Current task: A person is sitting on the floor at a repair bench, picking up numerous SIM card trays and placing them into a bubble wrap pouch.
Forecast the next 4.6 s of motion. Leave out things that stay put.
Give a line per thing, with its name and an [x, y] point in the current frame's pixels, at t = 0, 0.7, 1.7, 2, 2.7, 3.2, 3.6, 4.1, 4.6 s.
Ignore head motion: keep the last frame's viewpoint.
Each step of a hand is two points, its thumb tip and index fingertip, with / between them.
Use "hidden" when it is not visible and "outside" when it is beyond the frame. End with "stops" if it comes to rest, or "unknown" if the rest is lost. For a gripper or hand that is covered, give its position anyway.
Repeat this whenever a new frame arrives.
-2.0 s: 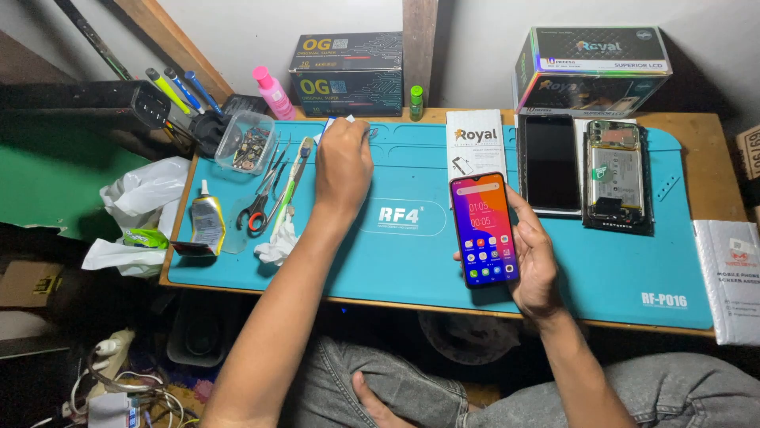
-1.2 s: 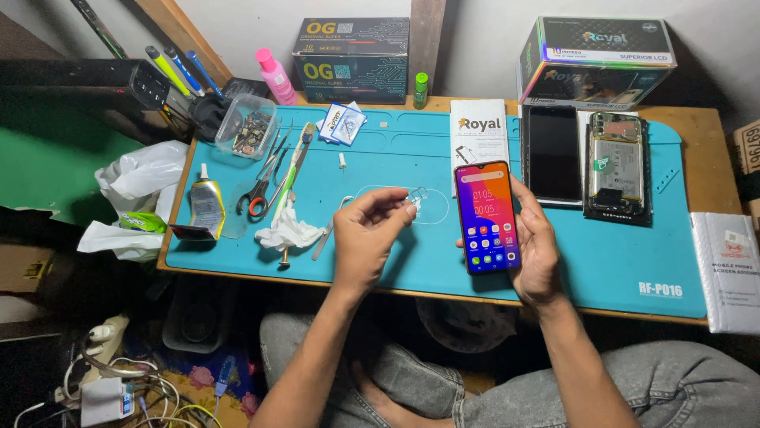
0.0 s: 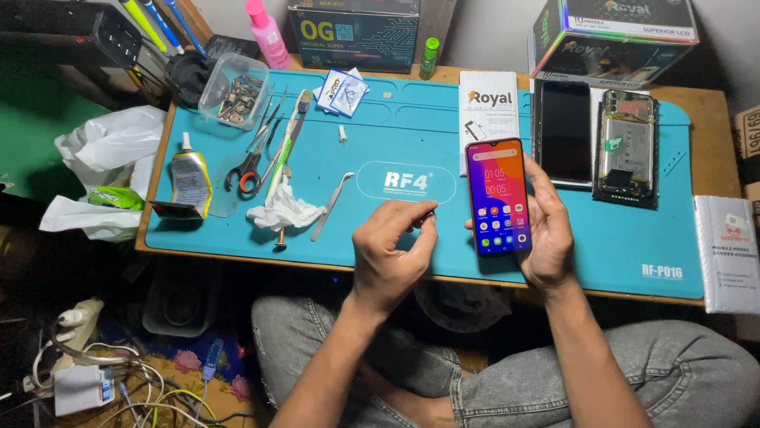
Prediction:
red-edged smartphone: [499, 196] [500, 196] [536, 205] [531, 216] [505, 219] [513, 193] [507, 210] [514, 209] [548, 242]
dark SIM card tray: [425, 216] [437, 218] [425, 193] stops
left hand: [427, 215]/[437, 204] [444, 224]/[441, 213] outside/[569, 425] [526, 260]/[532, 252] [453, 191]/[454, 173] [502, 260]/[471, 179] [490, 278]/[465, 203] [494, 271]/[466, 203] [478, 218]/[470, 199]
right hand: [541, 190]/[513, 149] [542, 190]/[514, 149] [602, 176]/[523, 161] [586, 170]/[492, 167] [562, 180]/[481, 186] [552, 203]/[534, 158] [541, 209]/[518, 182] [559, 205]/[539, 190] [579, 228]/[563, 212]

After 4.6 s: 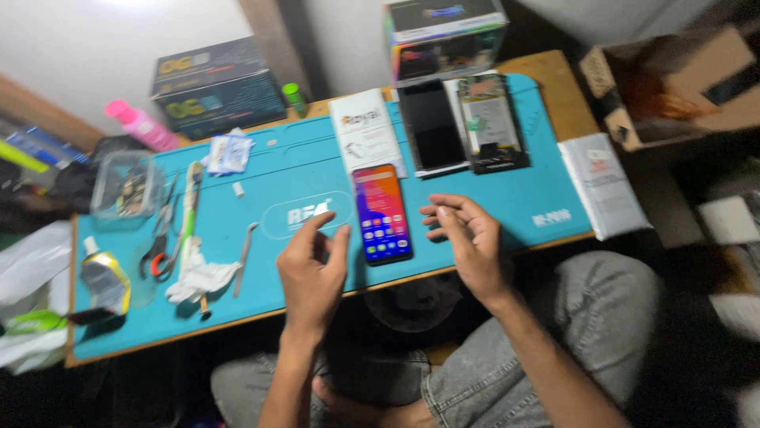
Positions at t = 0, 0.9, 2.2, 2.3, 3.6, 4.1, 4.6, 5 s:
red-edged smartphone: [382, 214] [382, 214] [382, 214] [382, 214] [382, 214] [337, 156] [335, 104] [338, 110]
bubble wrap pouch: hidden outside outside [695, 396] [480, 149] [479, 149] [476, 149] [474, 159]
left hand: [350, 229]/[338, 214] [482, 225]/[492, 193] [530, 316]/[523, 293] [560, 413]/[560, 330] [395, 239]/[328, 187] [374, 187]/[314, 148] [362, 133]/[305, 91] [368, 137]/[318, 109]
right hand: [440, 208]/[429, 198] outside outside outside [437, 183]/[460, 164] [434, 174]/[452, 159] [430, 173]/[451, 152] [422, 173]/[442, 155]

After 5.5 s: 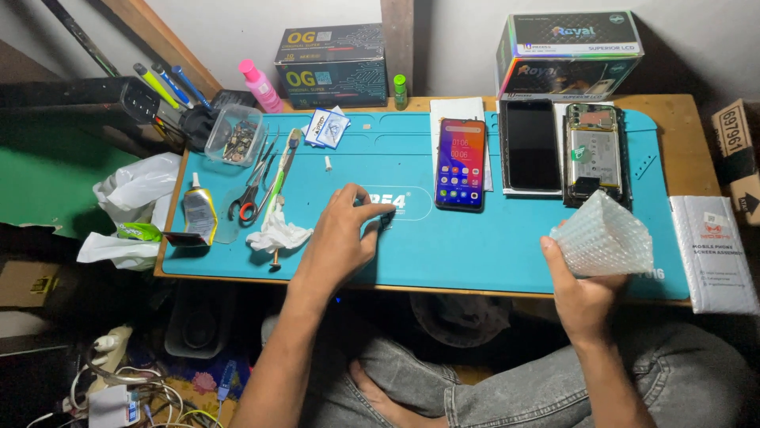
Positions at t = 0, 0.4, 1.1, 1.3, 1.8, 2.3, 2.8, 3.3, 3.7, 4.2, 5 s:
dark SIM card tray: [387, 216] [381, 220] [375, 226] stops
bubble wrap pouch: [601, 237] [599, 230] [490, 268] [497, 271] [494, 259] [498, 257] [509, 258] stops
bunch of assorted SIM card trays: hidden hidden [504, 271] [512, 275] [493, 267] [485, 264] [476, 262] [462, 261] [461, 260] stops
left hand: [371, 232]/[392, 209] [377, 224]/[377, 206] [445, 250]/[450, 231] [447, 253]/[451, 238] [434, 250]/[447, 230] [426, 248]/[443, 229] [418, 250]/[434, 226] [401, 278]/[403, 249] [413, 284]/[412, 256] [392, 269]/[392, 254] [404, 273]/[392, 256]
right hand: [548, 245]/[574, 226] [545, 246]/[570, 228] [518, 304]/[514, 241] [527, 310]/[523, 248] [509, 288]/[519, 225] [519, 285]/[531, 230] [534, 295]/[538, 235] [518, 288]/[521, 230] [514, 285]/[522, 230] [513, 283]/[522, 230] [509, 288]/[522, 228]

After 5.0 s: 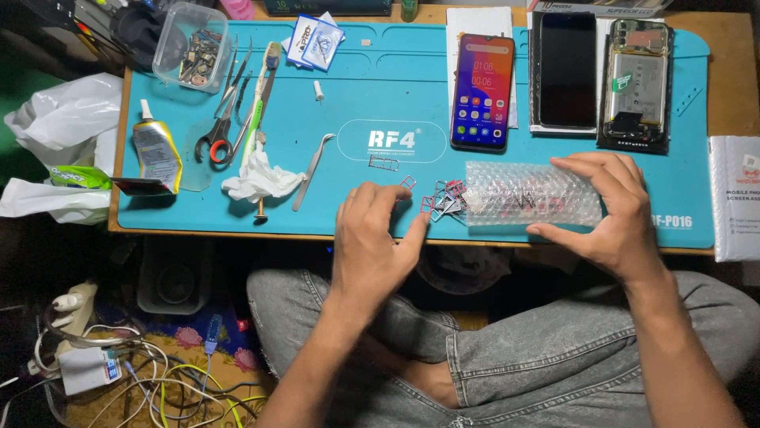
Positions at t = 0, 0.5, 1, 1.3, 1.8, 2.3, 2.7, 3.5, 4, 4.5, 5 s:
bubble wrap pouch: [532, 194] [532, 195] [530, 196] [517, 201] [462, 184] [472, 187] [491, 190] [464, 171] [496, 176] [578, 176] [671, 179]
bunch of assorted SIM card trays: [473, 200] [475, 200] [475, 198] [464, 201] [438, 189] [433, 195] [437, 196] [428, 194] [427, 199] [445, 195] [453, 193]
left hand: [422, 218]/[407, 198] [443, 216]/[432, 178] [435, 212]/[432, 181] [405, 195]/[401, 173] [375, 201]/[382, 165] [361, 196]/[362, 157] [369, 145]/[371, 137] [391, 186]/[400, 167] [389, 188]/[399, 170] [396, 187]/[404, 170] [411, 187]/[413, 165]
right hand: [530, 232]/[554, 165] [529, 230]/[552, 166] [530, 227]/[553, 170] [520, 223]/[541, 177] [476, 203]/[483, 148] [484, 207]/[493, 154] [505, 213]/[510, 159] [461, 190]/[515, 84] [495, 196]/[552, 105] [579, 189]/[653, 113] [718, 185]/[752, 122]

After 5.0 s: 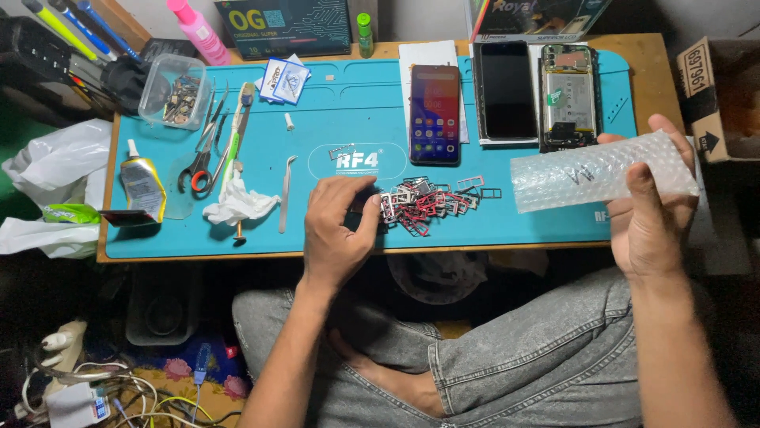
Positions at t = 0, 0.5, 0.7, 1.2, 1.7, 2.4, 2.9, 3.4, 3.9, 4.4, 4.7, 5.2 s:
bubble wrap pouch: [600, 174] [586, 196] [587, 204] [573, 200] [562, 204] [533, 195] stops
red SIM card tray: hidden hidden hidden hidden hidden [418, 195] [377, 201] [348, 189] [334, 186] [345, 180] [331, 173] [332, 184]
left hand: [375, 201]/[374, 182] [384, 203]/[377, 182] [384, 202]/[377, 181] [385, 193]/[381, 173] [473, 179]/[469, 173] [446, 189]/[453, 183] [380, 213]/[381, 200] [331, 190]/[334, 183] [336, 189]/[331, 161] [341, 185]/[340, 172] [329, 176]/[329, 167] [430, 208]/[427, 186]
right hand: [633, 173]/[658, 119] [589, 218]/[629, 153] [588, 226]/[628, 161] [577, 250]/[609, 165] [554, 242]/[554, 171] [525, 209]/[539, 159] [509, 213]/[534, 165] [506, 211]/[531, 165] [506, 211]/[530, 165] [506, 211]/[531, 164] [506, 211]/[533, 165] [514, 208]/[536, 164]

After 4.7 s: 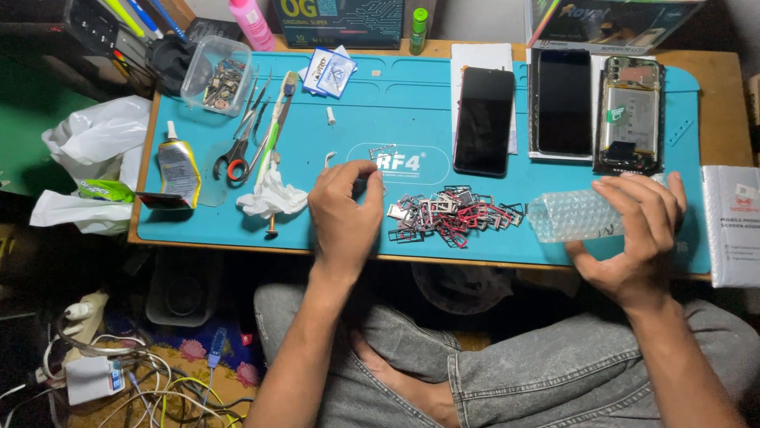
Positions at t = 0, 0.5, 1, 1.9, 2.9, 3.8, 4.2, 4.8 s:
bubble wrap pouch: [579, 215] [584, 217] [596, 219] [597, 224] [591, 219] [571, 220] stops
left hand: [374, 179]/[375, 170] [481, 226]/[481, 202] [493, 211]/[503, 200] [554, 220]/[577, 200] [499, 228]/[507, 217] [418, 236]/[413, 202] [420, 236]/[413, 200] [406, 218]/[409, 200]
right hand: [557, 233]/[593, 187] [565, 231]/[598, 187] [570, 238]/[605, 188] [569, 246]/[602, 189] [569, 247]/[603, 184] [542, 240]/[585, 187] stops

